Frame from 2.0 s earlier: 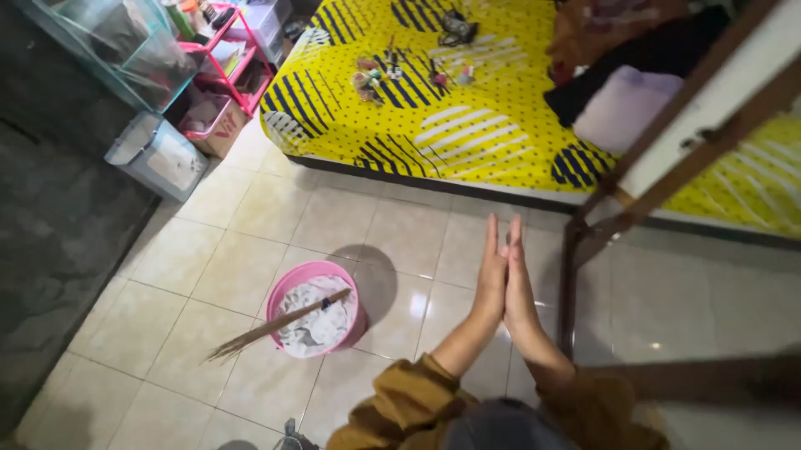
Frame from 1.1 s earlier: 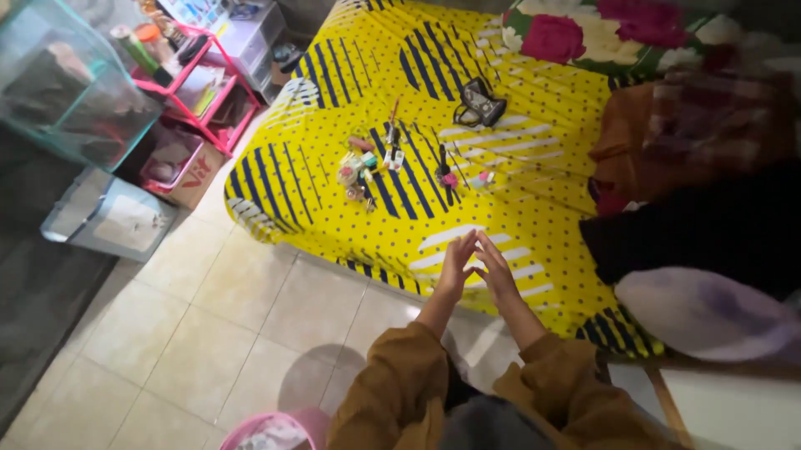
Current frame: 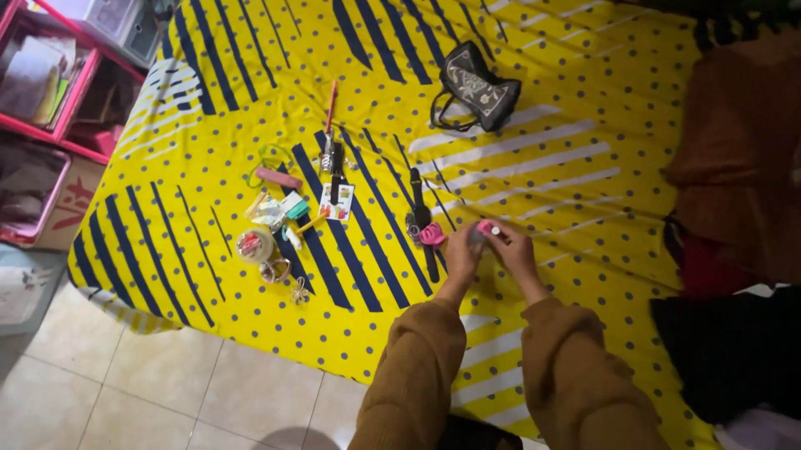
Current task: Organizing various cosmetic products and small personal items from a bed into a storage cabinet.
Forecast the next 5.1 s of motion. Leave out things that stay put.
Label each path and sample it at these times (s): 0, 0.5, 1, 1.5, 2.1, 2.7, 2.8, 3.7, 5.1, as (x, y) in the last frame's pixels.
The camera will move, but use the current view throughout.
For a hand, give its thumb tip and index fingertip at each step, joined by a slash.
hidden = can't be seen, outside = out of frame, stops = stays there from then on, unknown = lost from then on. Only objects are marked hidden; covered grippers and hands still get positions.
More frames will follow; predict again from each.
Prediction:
blue bottle with pink cap: (479, 234) (433, 259) (247, 404) outside outside hidden hidden hidden hidden
lip tint tube with white cap: (494, 233) (447, 262) outside hidden hidden hidden hidden hidden hidden
left hand: (481, 241)/(473, 221) (415, 242)/(434, 240) outside/(195, 422) outside unknown
right hand: (484, 232)/(486, 219) (431, 269)/(434, 246) outside unknown

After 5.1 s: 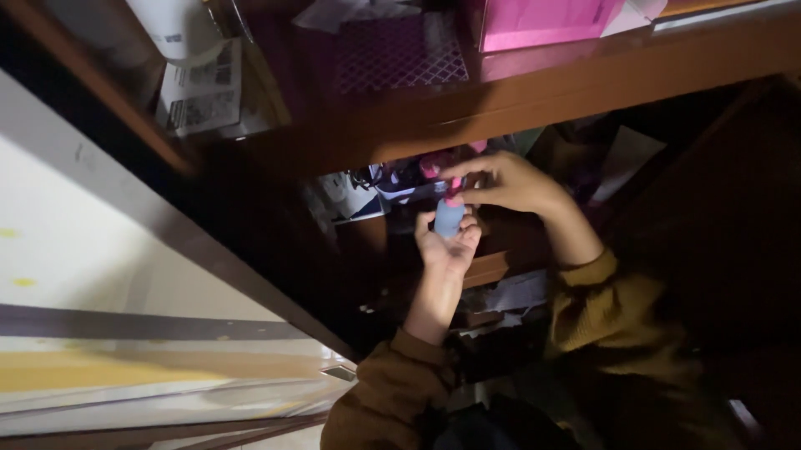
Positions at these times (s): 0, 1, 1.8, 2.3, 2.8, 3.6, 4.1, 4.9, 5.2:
blue bottle with pink cap: (449, 214) (444, 191) (426, 191) (462, 187) (438, 193) (438, 191) (439, 189) (446, 191) (459, 191)
small purple jar: hidden hidden hidden (430, 189) (408, 195) hidden hidden (418, 195) (418, 193)
left hand: (432, 211)/(455, 200) (424, 191)/(443, 181) (431, 221)/(401, 184) (446, 202)/(412, 183) (417, 207)/(388, 183) (446, 173)/(448, 163) (443, 177)/(434, 153) (421, 207)/(404, 189) (436, 195)/(419, 169)
right hand: (461, 201)/(446, 174) (451, 186)/(436, 170) (427, 187)/(414, 165) (457, 184)/(452, 168) (438, 188)/(434, 179) (457, 170)/(453, 159) (452, 175)/(441, 152) (457, 189)/(453, 169) (472, 189)/(464, 166)

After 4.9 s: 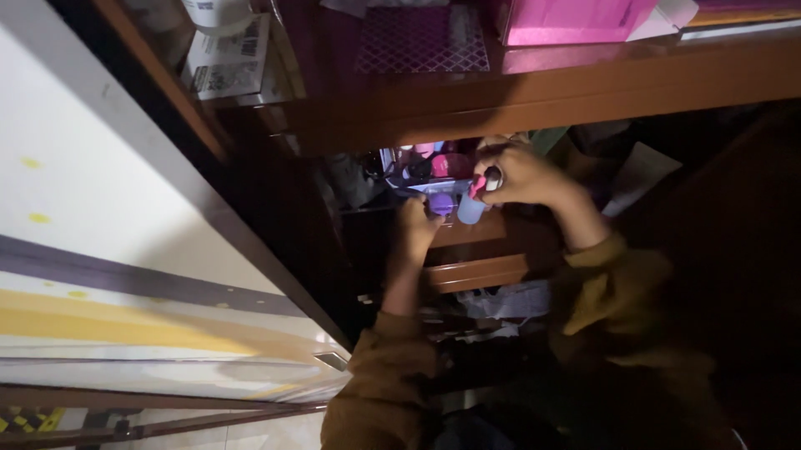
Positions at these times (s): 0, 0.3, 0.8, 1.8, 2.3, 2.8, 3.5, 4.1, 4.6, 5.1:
blue bottle with pink cap: (472, 204) (485, 205) (457, 179) (440, 182) (432, 186) (541, 183) (548, 202) (542, 193) (540, 191) (536, 188)
small black bottle: hidden hidden (535, 200) (468, 211) (460, 201) (473, 205) stops
left hand: (440, 215)/(425, 196) (460, 207)/(445, 178) (473, 180)/(451, 160) (455, 193)/(430, 175) (451, 195)/(422, 178) (556, 199)/(548, 163) (532, 177)/(531, 180) (530, 177)/(532, 172) (524, 168)/(538, 158) (476, 188)/(474, 150)
right hand: (483, 203)/(480, 182) (498, 204)/(492, 181) (554, 190)/(554, 163) (480, 198)/(470, 180) (471, 188)/(466, 167) (547, 180)/(537, 161) (552, 192)/(548, 186) (543, 193)/(547, 183) (539, 182)/(535, 169) (505, 183)/(498, 157)

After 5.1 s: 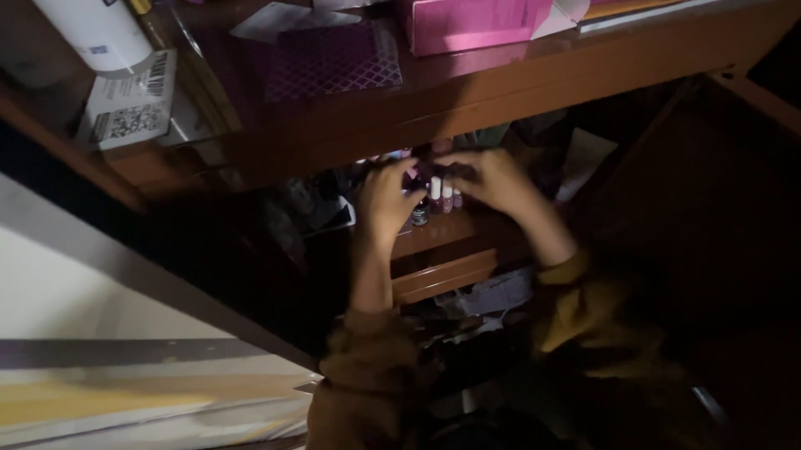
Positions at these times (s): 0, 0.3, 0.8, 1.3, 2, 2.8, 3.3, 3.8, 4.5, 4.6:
small black bottle: (421, 211) (411, 212) (413, 210) (402, 204) hidden hidden hidden hidden hidden hidden
left hand: (424, 192)/(416, 156) (396, 230)/(377, 204) (397, 224)/(379, 204) (399, 248)/(384, 219) outside outside outside outside outside outside
right hand: (449, 183)/(439, 159) (407, 198)/(400, 171) (409, 199)/(399, 165) (410, 245)/(418, 205) outside outside outside outside outside outside

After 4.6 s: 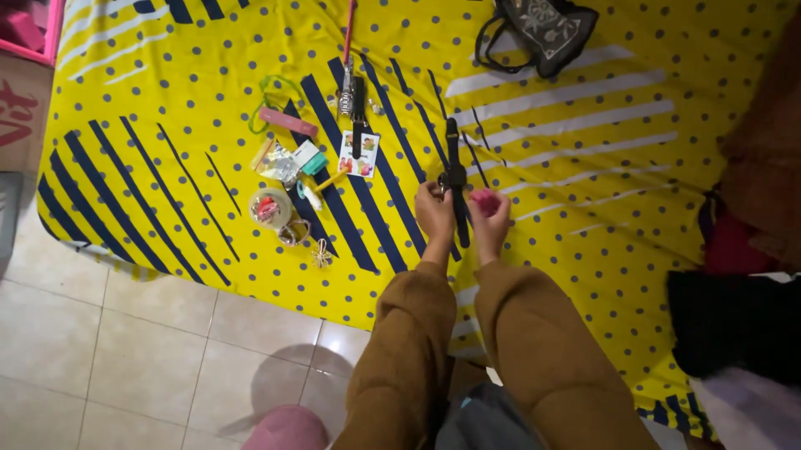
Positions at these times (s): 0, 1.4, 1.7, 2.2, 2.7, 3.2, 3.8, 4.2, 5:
pink scrunchie: (484, 201) (440, 199) (403, 193) (405, 155) (407, 113) (326, 283) outside outside outside
black smartwatch: (457, 176) (423, 173) (371, 186) (339, 190) (317, 171) (258, 304) outside outside outside
silver metal watch: (441, 188) (412, 194) (390, 183) (358, 188) (335, 171) hidden hidden hidden hidden
black round-faced watch: (358, 101) (358, 101) (358, 101) (375, 95) (389, 92) (294, 251) outside outside outside
left hand: (447, 189)/(432, 182) (392, 179)/(409, 176) (379, 179)/(397, 170) (311, 174)/(363, 158) (297, 155)/(328, 137) (304, 296)/(279, 257) outside outside outside
right hand: (473, 198)/(491, 188) (425, 182)/(423, 178) (383, 189)/(381, 167) (362, 97)/(376, 79) (385, 90)/(371, 79) (283, 259)/(265, 248) outside outside outside

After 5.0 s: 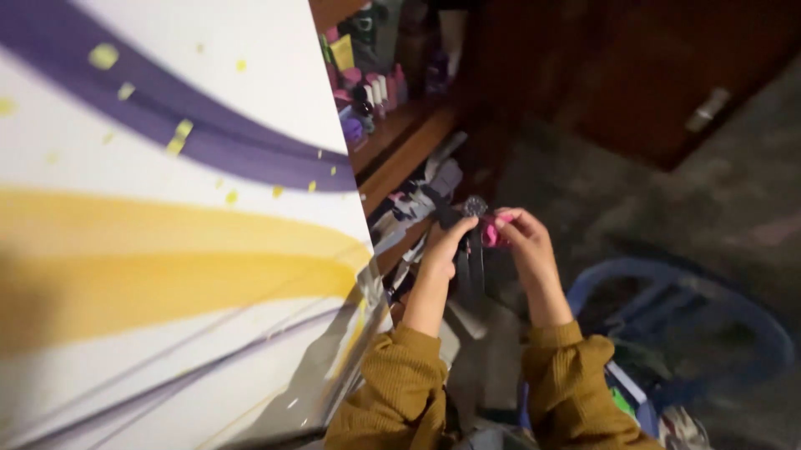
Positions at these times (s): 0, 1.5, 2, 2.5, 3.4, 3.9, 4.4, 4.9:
pink scrunchie: (496, 233) hidden hidden hidden hidden hidden hidden (460, 64)
black smartwatch: (448, 217) (444, 126) (453, 116) (451, 117) (446, 86) (446, 99) (416, 105) (356, 175)
black round-faced watch: (474, 207) (444, 85) (448, 73) (451, 75) (445, 46) (424, 75) (400, 108) (375, 143)
left hand: (474, 217)/(473, 209) (448, 90)/(446, 93) (452, 79)/(453, 83) (449, 78)/(451, 81) (443, 54)/(442, 56) (442, 64)/(436, 62) (432, 91)/(422, 87) (341, 157)/(334, 151)
right hand: (501, 219)/(498, 212) (467, 54)/(468, 53) (466, 62)/(460, 51) (471, 73)/(474, 77) (462, 45)/(464, 45) (460, 34)/(464, 37) (441, 55)/(430, 58) (382, 142)/(374, 143)

